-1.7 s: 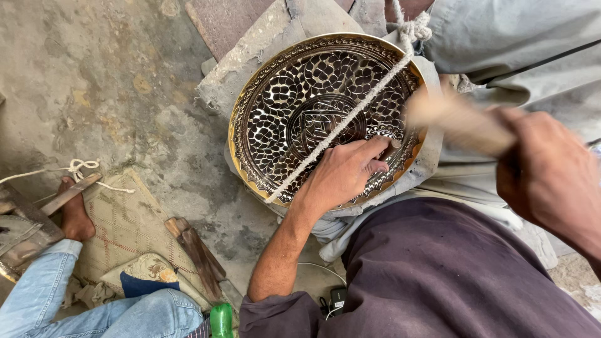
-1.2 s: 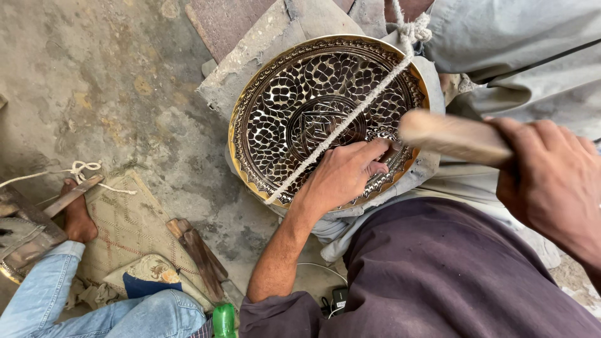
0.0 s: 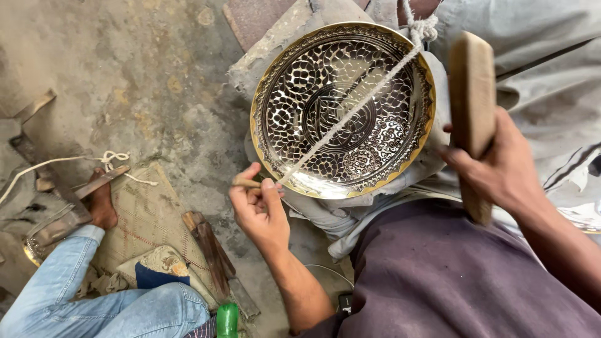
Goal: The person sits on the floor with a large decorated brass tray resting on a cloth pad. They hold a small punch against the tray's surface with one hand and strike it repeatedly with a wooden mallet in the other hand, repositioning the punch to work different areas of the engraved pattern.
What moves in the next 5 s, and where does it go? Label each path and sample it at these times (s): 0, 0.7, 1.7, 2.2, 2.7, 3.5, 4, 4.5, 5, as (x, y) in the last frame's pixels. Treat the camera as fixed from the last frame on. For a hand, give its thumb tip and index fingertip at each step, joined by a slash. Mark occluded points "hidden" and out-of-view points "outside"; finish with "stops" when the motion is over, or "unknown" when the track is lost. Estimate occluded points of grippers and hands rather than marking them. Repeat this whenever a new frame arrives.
wooden mallet: (473, 122) (485, 66) (474, 79) (446, 112) (445, 112) (452, 121) (453, 100) (411, 122) (399, 115)
small engraving punch: (255, 185) (258, 182) (382, 145) (381, 148) (381, 146) (381, 150) (353, 161) (362, 171) (365, 171)
left hand: (267, 181)/(253, 171) (262, 181)/(250, 172) (393, 154)/(385, 135) (393, 154)/(383, 146) (391, 156)/(384, 145) (390, 159)/(385, 145) (368, 159)/(363, 160) (380, 162)/(370, 156) (383, 158)/(376, 158)
right hand: (439, 151)/(467, 113) (453, 91)/(480, 57) (506, 113)/(473, 68) (504, 113)/(472, 72) (499, 120)/(474, 95) (507, 120)/(483, 88) (508, 107)/(479, 71) (455, 108)/(422, 74) (455, 109)/(432, 77)

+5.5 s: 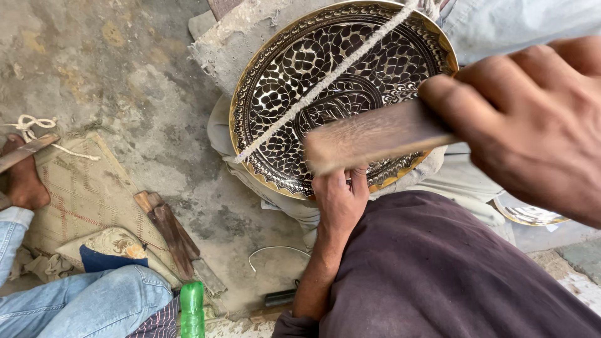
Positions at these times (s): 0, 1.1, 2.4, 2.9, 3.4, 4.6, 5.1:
wooden mallet: (399, 130) (386, 150) (412, 120) (363, 149) (578, 89) (504, 78) (478, 68)
small engraving punch: hidden hidden hidden hidden (237, 208) (350, 127) (344, 123)
left hand: (366, 157)/(360, 149) (355, 168)/(349, 180) (361, 161)/(358, 162) (361, 162)/(358, 166) (235, 200)/(230, 197) (355, 141)/(353, 115) (351, 138)/(346, 112)
right hand: (458, 122)/(435, 82) (437, 141)/(395, 104) (403, 135)/(387, 107) (387, 142)/(344, 107) (526, 102)/(537, 80) (498, 118)/(540, 65) (470, 115)/(499, 41)

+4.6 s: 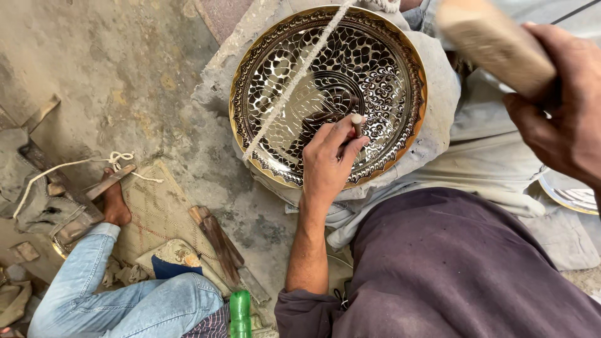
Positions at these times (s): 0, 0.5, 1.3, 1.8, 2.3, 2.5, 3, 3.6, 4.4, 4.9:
wooden mallet: (502, 52) (460, 47) (424, 91) (449, 61) (423, 94) (425, 104) (429, 97) (491, 71) (430, 103) (439, 98)
right hand: (508, 93)/(536, 32) (462, 93)/(475, 18) (487, 83)/(452, 50) (482, 96)/(466, 47) (490, 103)/(470, 61) (491, 103)/(459, 71) (494, 101)/(466, 57) (502, 116)/(512, 66) (494, 109)/(471, 66) (494, 110)/(477, 65)

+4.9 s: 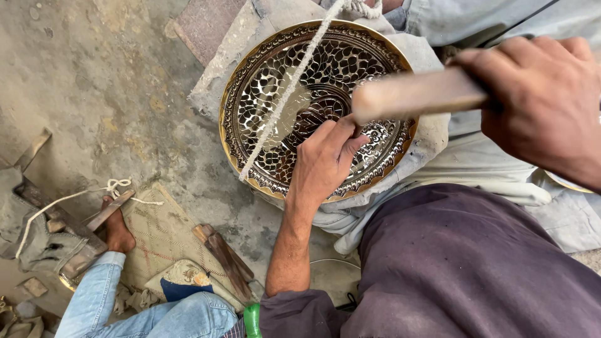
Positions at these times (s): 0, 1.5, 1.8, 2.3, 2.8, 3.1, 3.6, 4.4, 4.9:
wooden mallet: (432, 94) (438, 115) (488, 106) (451, 44) (390, 60) (391, 101) (395, 87) (397, 107) (397, 93)
small engraving punch: (357, 130) (349, 140) (315, 149) (333, 142) (335, 137) (335, 144) (336, 135) (326, 147) (319, 155)
left hand: (366, 138)/(359, 116) (376, 146)/(361, 132) (346, 151)/(336, 144) (350, 143)/(335, 132) (351, 138)/(336, 132) (352, 138)/(339, 135) (355, 138)/(341, 132) (354, 140)/(341, 133) (341, 148)/(331, 148)
right hand: (488, 100)/(467, 57) (464, 165)/(452, 137) (490, 178)/(444, 146) (495, 89)/(473, 20) (462, 76)/(422, 30) (471, 84)/(418, 52) (470, 81)/(422, 48) (485, 88)/(433, 60) (484, 71)/(430, 39)

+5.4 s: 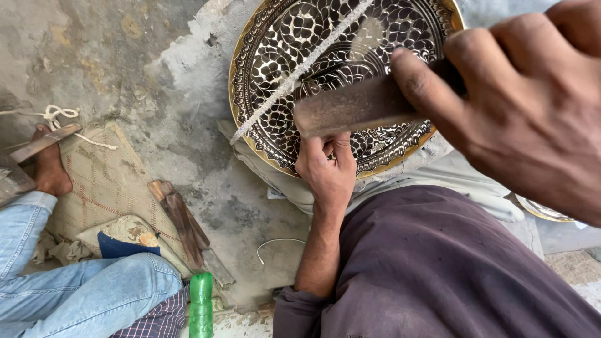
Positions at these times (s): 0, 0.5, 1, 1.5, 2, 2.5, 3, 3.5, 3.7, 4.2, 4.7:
wooden mallet: (390, 100) (357, 100) (362, 124) (384, 114) (364, 128) (365, 112) (348, 125) (358, 107) (358, 105) (366, 114) (405, 118)
left hand: (343, 127)/(333, 125) (342, 131)/(335, 125) (339, 131)/(337, 133) (343, 132)/(331, 125) (332, 144)/(329, 142) (329, 136)/(323, 140) (331, 137)/(330, 145) (335, 142)/(334, 151) (333, 139)/(333, 147) (337, 143)/(332, 146) (324, 136)/(309, 122)
right hand: (450, 93)/(404, 46) (456, 95)/(402, 44) (438, 99)/(392, 55) (442, 101)/(399, 60) (445, 114)/(406, 66) (412, 114)/(366, 62) (414, 109)/(359, 65) (413, 104)/(367, 57) (412, 103)/(366, 54) (416, 101)/(369, 52) (487, 122)/(466, 65)

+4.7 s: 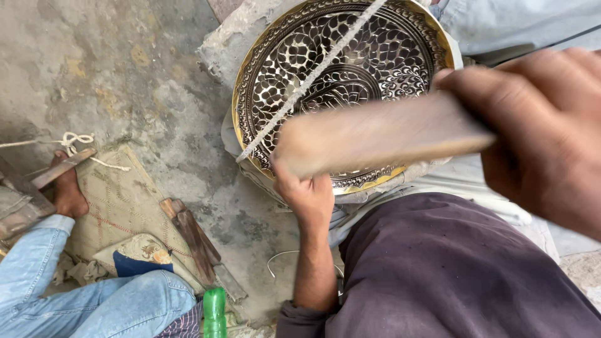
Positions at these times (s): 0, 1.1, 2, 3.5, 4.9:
wooden mallet: (404, 130) (535, 71) (480, 105) (584, 140) (467, 95)
small engraving punch: hidden (377, 121) (385, 122) (288, 161) (377, 138)
engraved brass tray: (343, 94) (343, 94) (343, 94) (345, 66) (354, 88)
left hand: (327, 149)/(311, 137) (377, 137)/(379, 111) (379, 137)/(385, 112) (299, 156)/(286, 150) (382, 158)/(374, 129)
right hand: (485, 130)/(459, 77) (498, 117)/(518, 80) (506, 142)/(513, 102) (518, 166)/(531, 127) (529, 123)/(502, 71)

